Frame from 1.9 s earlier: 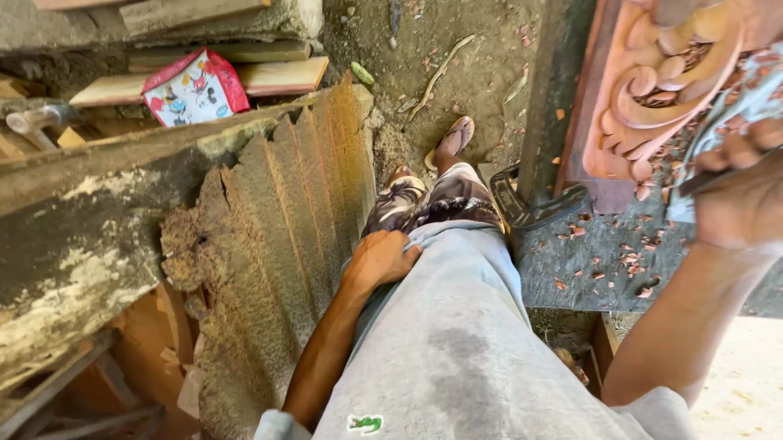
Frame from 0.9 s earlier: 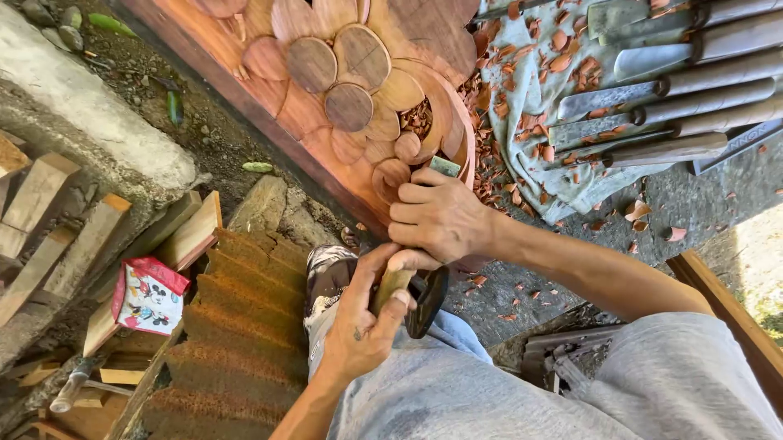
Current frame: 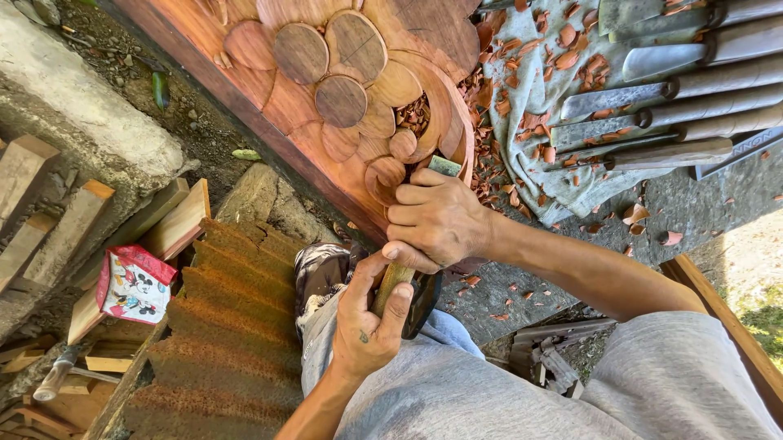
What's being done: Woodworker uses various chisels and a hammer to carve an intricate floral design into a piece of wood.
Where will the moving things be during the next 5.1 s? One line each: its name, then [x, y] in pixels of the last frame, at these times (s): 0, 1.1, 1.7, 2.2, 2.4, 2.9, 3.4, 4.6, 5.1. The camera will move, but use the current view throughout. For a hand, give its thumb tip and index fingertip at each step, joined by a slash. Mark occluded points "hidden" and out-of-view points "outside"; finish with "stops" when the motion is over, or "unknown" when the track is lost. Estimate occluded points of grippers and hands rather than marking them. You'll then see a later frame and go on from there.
wide chisel with wooden handle: [416, 237] [419, 232] [420, 228] [426, 216] [426, 218] [423, 224] [425, 221] [431, 208] [431, 212]
left hand: [404, 286]/[398, 252] [407, 282]/[401, 254] [411, 274]/[405, 254] [413, 277]/[406, 252] [416, 276]/[408, 250] [416, 276]/[410, 256] [421, 274]/[413, 251] [428, 259]/[417, 242] [422, 267]/[414, 247]
right hand: [383, 250]/[412, 238] [387, 245]/[416, 235] [392, 233]/[417, 231] [399, 242]/[426, 226] [396, 249]/[427, 224] [399, 251]/[426, 223] [402, 250]/[427, 222] [406, 213]/[430, 212] [400, 231]/[432, 214]

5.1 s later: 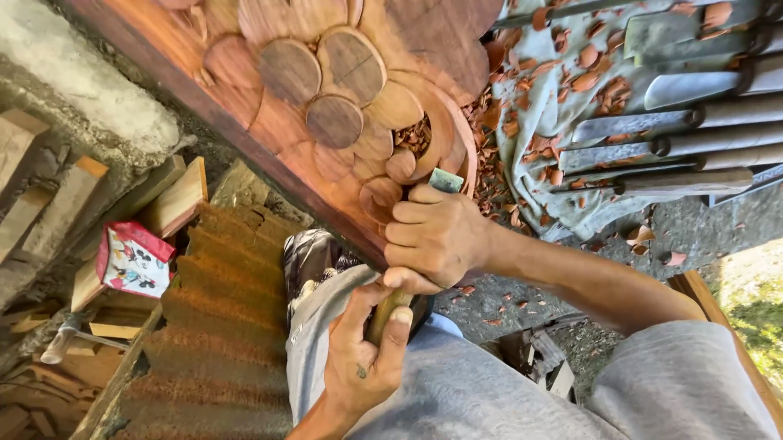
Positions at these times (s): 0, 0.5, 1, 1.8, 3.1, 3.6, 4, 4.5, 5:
wide chisel with wooden handle: [414, 254] [408, 250] [412, 232] [415, 244] [410, 256] [410, 244] [408, 235] [411, 242] [409, 251]
left hand: [402, 310]/[395, 288] [402, 305]/[393, 283] [400, 296]/[394, 273] [408, 299]/[402, 277] [403, 309]/[396, 284] [406, 300]/[400, 281] [401, 296]/[396, 275] [409, 297]/[404, 275] [406, 306]/[399, 283]
right hand: [379, 276]/[414, 258] [381, 258]/[408, 254] [384, 249]/[411, 245] [388, 254]/[413, 250] [386, 269]/[413, 258] [387, 260]/[409, 250] [387, 252]/[395, 241] [391, 258]/[409, 248] [392, 265]/[413, 251]

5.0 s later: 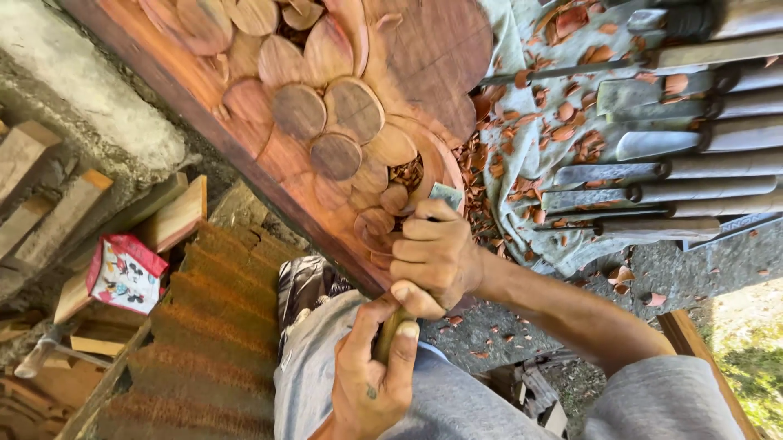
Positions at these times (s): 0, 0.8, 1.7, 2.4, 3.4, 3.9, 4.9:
wide chisel with wooden handle: [415, 271] [417, 263] [390, 295] [402, 294] [410, 277] [410, 273] [400, 273]
left hand: [409, 324]/[404, 301] [410, 317]/[407, 298] [365, 354]/[365, 314] [385, 346]/[388, 315] [391, 325]/[394, 303] [391, 321]/[397, 298] [368, 317]/[379, 293]
right hand: [398, 283]/[419, 272] [400, 282]/[422, 271] [376, 337]/[377, 293] [399, 352]/[395, 292] [386, 290]/[410, 279] [385, 283]/[406, 275] [375, 327]/[381, 269]

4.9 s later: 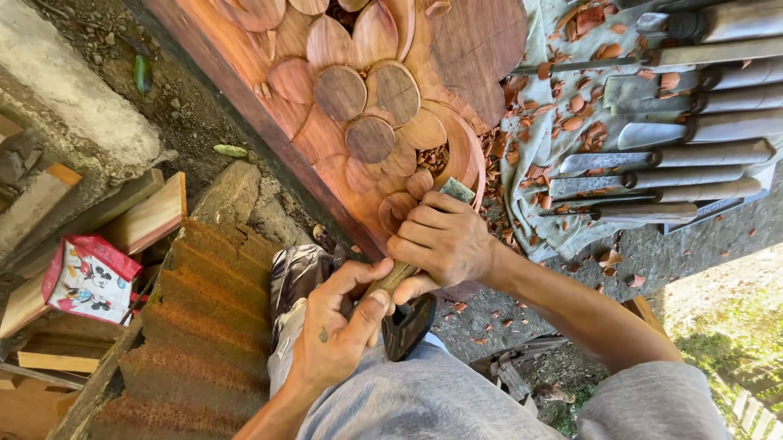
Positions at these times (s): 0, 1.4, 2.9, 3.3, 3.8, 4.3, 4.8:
wide chisel with wooden handle: [415, 249] [432, 234] [409, 251] [413, 258] [415, 255] [428, 227] [417, 262]
left hand: [383, 295]/[391, 272] [411, 282]/[416, 262] [395, 309]/[398, 273] [396, 307]/[395, 275] [399, 305]/[399, 274] [408, 296]/[410, 272] [402, 312]/[401, 284]
right hand: [392, 303]/[397, 245] [409, 251]/[420, 238] [391, 297]/[407, 252] [403, 301]/[409, 253] [399, 296]/[419, 254] [402, 253]/[421, 241] [399, 293]/[421, 259]

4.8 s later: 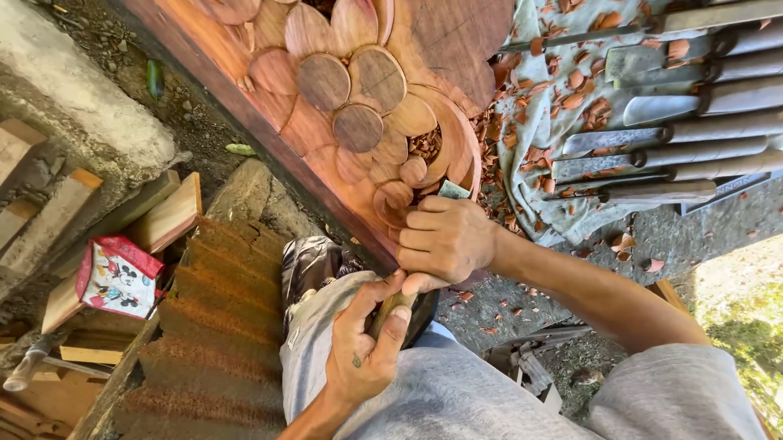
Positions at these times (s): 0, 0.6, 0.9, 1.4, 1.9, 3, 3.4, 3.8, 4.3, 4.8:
wide chisel with wooden handle: [415, 260] [417, 257] [419, 256] [411, 255] [413, 261] [425, 231] [427, 230] [430, 239] [436, 216] [426, 240]
left hand: [402, 310]/[401, 282] [405, 308]/[404, 285] [407, 308]/[405, 288] [391, 309]/[392, 285] [399, 311]/[396, 290] [410, 291]/[410, 266] [413, 290]/[410, 260] [414, 295]/[416, 270] [424, 271]/[425, 245] [403, 297]/[409, 266]
right hand: [398, 291]/[419, 257] [396, 275]/[422, 256] [397, 269]/[422, 255] [389, 285]/[412, 258] [390, 279]/[416, 258] [401, 240]/[411, 236] [408, 250]/[405, 235] [407, 262]/[414, 250] [420, 239]/[414, 228] [401, 288]/[404, 241]

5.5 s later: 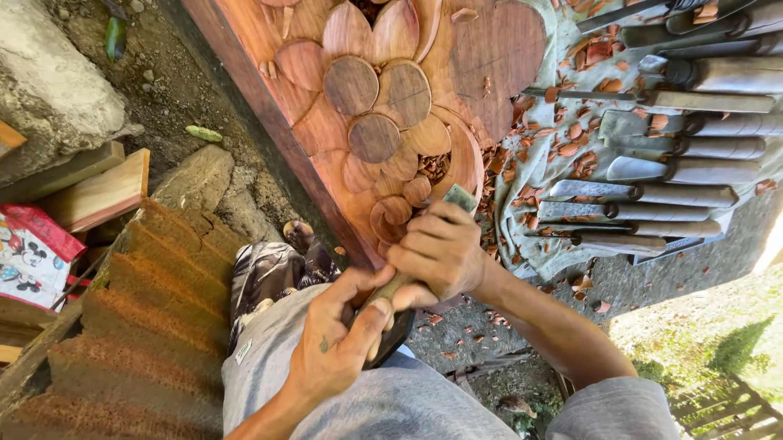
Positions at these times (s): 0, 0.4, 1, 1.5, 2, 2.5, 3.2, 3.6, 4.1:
wide chisel with wooden handle: [414, 259] [421, 252] [427, 242] [427, 238] [427, 230] [428, 208] [404, 258] [415, 250] [418, 248]
left hand: [382, 304]/[391, 282] [382, 297]/[395, 274] [392, 288]/[406, 269] [395, 286]/[406, 269] [401, 283]/[409, 263] [406, 273]/[408, 247] [378, 309]/[381, 283] [390, 303]/[391, 281] [394, 302]/[398, 280]
right hand: [384, 301]/[395, 248] [392, 286]/[396, 245] [400, 252]/[405, 246] [395, 257]/[403, 247] [399, 249]/[399, 242] [410, 239]/[396, 224] [376, 285]/[393, 260] [390, 259]/[397, 251] [399, 257]/[400, 250]

